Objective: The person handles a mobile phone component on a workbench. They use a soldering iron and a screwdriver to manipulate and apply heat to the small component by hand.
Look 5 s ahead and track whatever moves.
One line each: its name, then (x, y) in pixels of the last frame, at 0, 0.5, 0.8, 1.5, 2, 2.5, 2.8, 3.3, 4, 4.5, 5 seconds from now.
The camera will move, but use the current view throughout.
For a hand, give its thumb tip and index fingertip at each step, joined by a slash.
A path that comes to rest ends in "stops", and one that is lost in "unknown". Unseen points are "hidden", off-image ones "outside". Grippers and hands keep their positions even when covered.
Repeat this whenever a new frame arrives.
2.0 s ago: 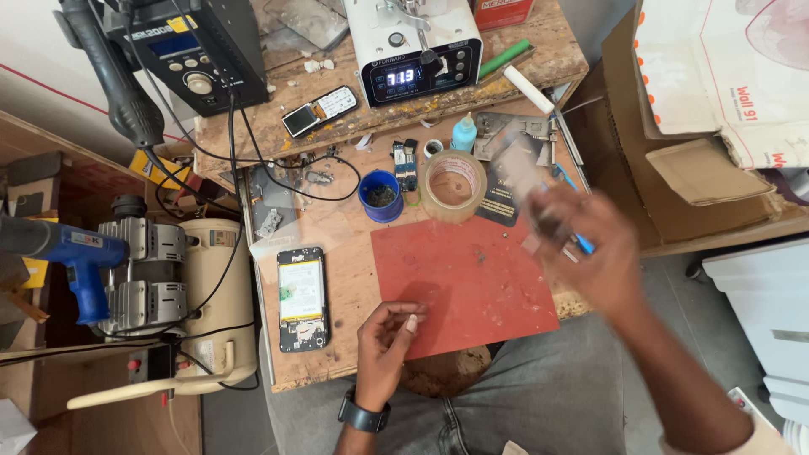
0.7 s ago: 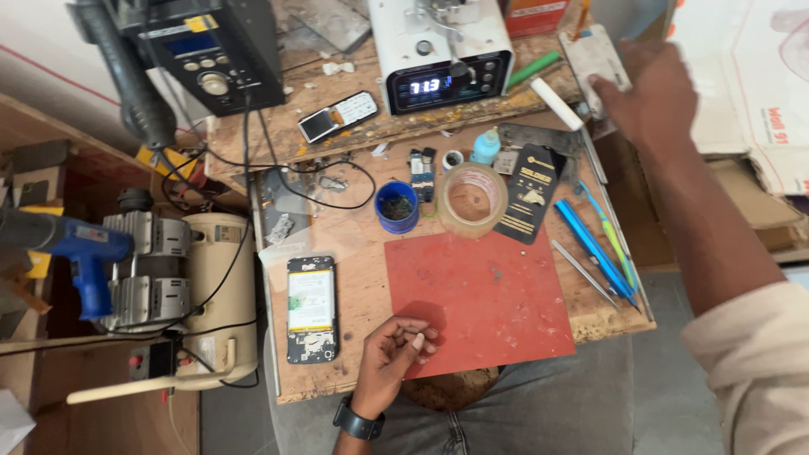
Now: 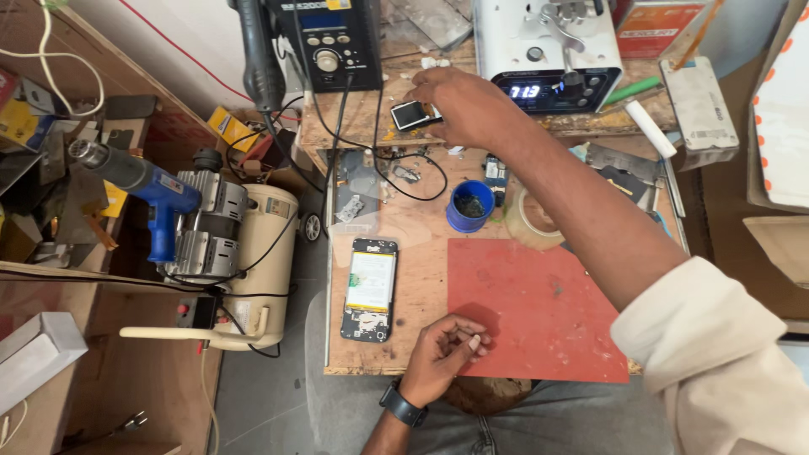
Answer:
small opened keypad phone: (427, 111) (430, 127) (489, 292) (512, 302) stops
green-handled soldering iron: hidden hidden hidden (431, 60) (629, 413) (659, 396) (676, 387) (701, 373) (666, 376) (655, 377) (644, 375)
left hand: (476, 338)/(481, 332) (472, 339)/(479, 332) (366, 224)/(363, 220) (422, 80)/(434, 66) (554, 407)/(577, 406) (530, 416)/(560, 405) (551, 401)/(574, 376) (489, 370)/(485, 315) (538, 410)/(541, 355) (543, 406)/(548, 349) (531, 397)/(531, 341)
right hand: (432, 133)/(410, 98) (437, 151)/(414, 121) (497, 316)/(475, 287) (554, 285)/(575, 223) (602, 426)/(641, 399) outside outside (679, 376)/(666, 353) (640, 380)/(631, 356) (629, 380)/(623, 354) (612, 374)/(610, 349)

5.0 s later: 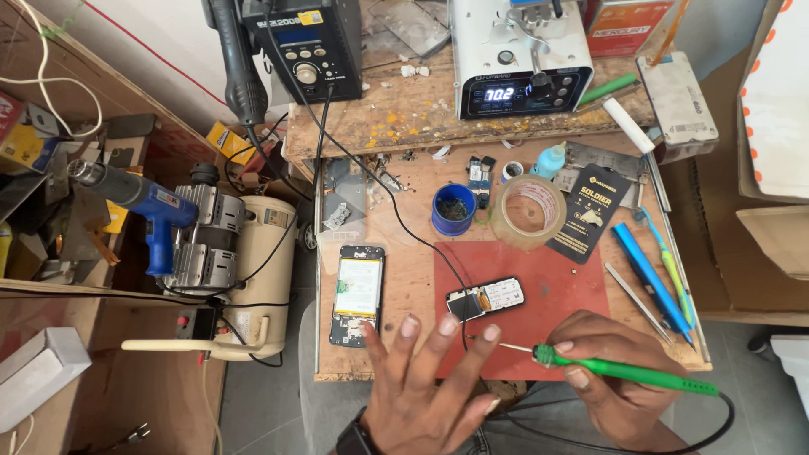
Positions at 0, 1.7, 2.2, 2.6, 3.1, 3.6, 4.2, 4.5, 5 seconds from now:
green-handled soldering iron: (597, 367) outside (265, 4) (380, 118) (569, 304) (494, 389) (483, 376) (480, 366) (486, 356)
left hand: (493, 393)/(488, 338) (272, 10)/(258, 18) (285, 35)/(284, 38) (290, 156)/(289, 134) (342, 431)/(364, 386) (491, 407)/(487, 365) (460, 385)/(475, 370) (469, 376)/(478, 360) (474, 365)/(482, 352)

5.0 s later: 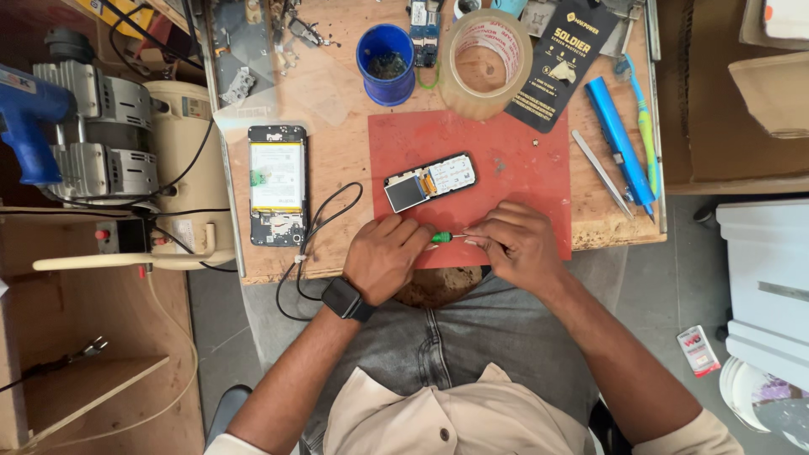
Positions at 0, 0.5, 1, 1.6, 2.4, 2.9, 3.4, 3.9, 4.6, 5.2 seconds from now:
small opened keypad phone: (430, 182) (430, 182) (430, 182) (430, 182) (430, 182) (430, 182) (430, 182) (430, 182) (435, 177) (417, 134)
green-handled soldering iron: (432, 238) (434, 241) (437, 250) (443, 241) (433, 236) (417, 235) (428, 248) (341, 222) (344, 194) (344, 194)
soldering iron heating element with cord: hidden hidden hidden hidden (494, 229) (509, 213) (524, 206) (547, 191) (529, 199) (520, 206)
strip of white masking tape: hidden hidden hidden hidden (477, 234) (488, 219) (501, 215) (523, 195) (507, 205) (500, 213)
left hand: (420, 249)/(428, 234) (422, 249)/(425, 241) (419, 254)/(429, 244) (437, 251)/(446, 241) (435, 247)/(425, 238) (421, 245)/(419, 222) (463, 240)/(460, 219) (341, 233)/(362, 208) (439, 204)/(436, 149) (446, 174)/(445, 146)
right hand: (472, 238)/(473, 234) (476, 241)/(475, 239) (472, 249)/(473, 243) (484, 251)/(472, 241) (506, 235)/(500, 221) (529, 215)/(519, 202) (537, 203)/(534, 195) (561, 187)/(561, 179) (546, 202)/(538, 189) (536, 206)/(530, 194)

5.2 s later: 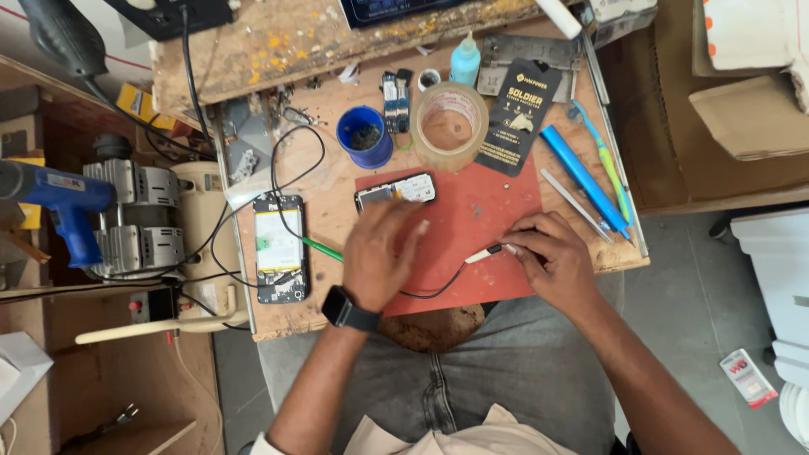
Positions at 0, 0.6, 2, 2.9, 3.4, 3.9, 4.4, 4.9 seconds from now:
soldering iron heating element with cord: (496, 249) (476, 242) (481, 247) (479, 249) (479, 251) (477, 247) (480, 246) (488, 251)
strip of white masking tape: (478, 257) (459, 257) (468, 268) (470, 272) stops
left hand: (419, 227)/(415, 203) (457, 267)/(456, 256) (460, 276)/(454, 262) (460, 274)/(466, 268) (462, 277)/(465, 270) (462, 273)/(463, 267) (465, 275)/(465, 267) (476, 281)/(468, 271)
right hand: (510, 247)/(502, 237) (513, 243)/(517, 233) (480, 272)/(474, 265) (479, 278)/(475, 267) (480, 281)/(477, 266) (481, 275)/(477, 261) (480, 273)/(482, 269) (482, 277)/(488, 268)

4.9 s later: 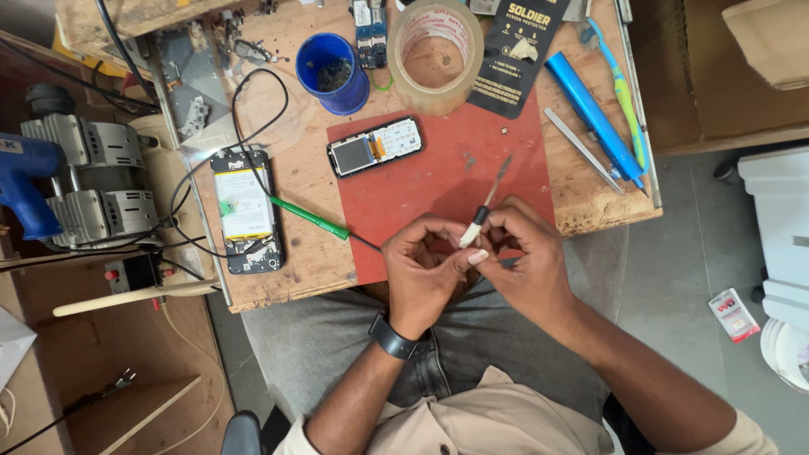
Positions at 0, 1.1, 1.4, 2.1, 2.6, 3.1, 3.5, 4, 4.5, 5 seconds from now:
soldering iron heating element with cord: (484, 211) (472, 210) (480, 205) (479, 202) (502, 239) (484, 256) (463, 240) (445, 222) (472, 253) (467, 237)
strip of white masking tape: (469, 235) (446, 223) (456, 222) (469, 225) (477, 232) (481, 248) (445, 249) (439, 234) (465, 219) (521, 185)
left hand: (471, 245)/(461, 234) (459, 236)/(423, 206) (466, 240)/(442, 203) (454, 234)/(451, 226) (467, 251)/(464, 248) (461, 262)/(460, 259) (432, 231)/(432, 235) (410, 221)/(412, 225) (435, 247)/(434, 254) (430, 243)/(430, 242)
right hand: (477, 241)/(484, 231) (477, 238)/(470, 222) (476, 229)/(472, 222) (479, 231)/(475, 223) (486, 219)/(479, 215) (502, 256)/(484, 251) (472, 286)/(457, 274) (469, 276)/(457, 257) (489, 211)/(484, 200) (534, 191)/(542, 185)

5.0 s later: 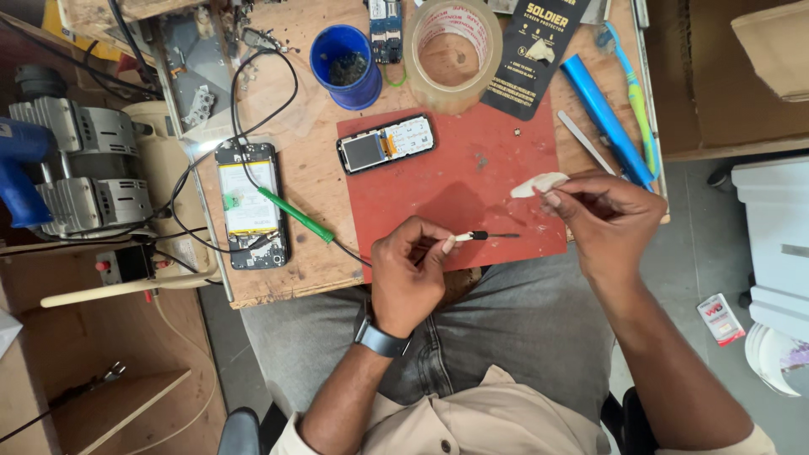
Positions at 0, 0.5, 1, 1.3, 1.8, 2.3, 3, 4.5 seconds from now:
soldering iron heating element with cord: (482, 235) (489, 235) (497, 244) (504, 244) (503, 243) (507, 235) (510, 232) (502, 220)
strip of white masking tape: (538, 185) (532, 154) stops
left hand: (443, 241)/(444, 240) (444, 256)/(447, 261) (439, 263)/(452, 265) (441, 263)/(455, 267) (472, 271)/(471, 252) (469, 259)/(477, 253) (482, 252)/(483, 242) (480, 249)/(483, 244)
right hand: (551, 190)/(559, 185) (537, 192)/(542, 166) (518, 241)/(547, 150) (527, 234)/(559, 162) (526, 231)/(554, 162) (533, 222)/(549, 166) (492, 249)/(492, 246) (495, 248)/(494, 234)

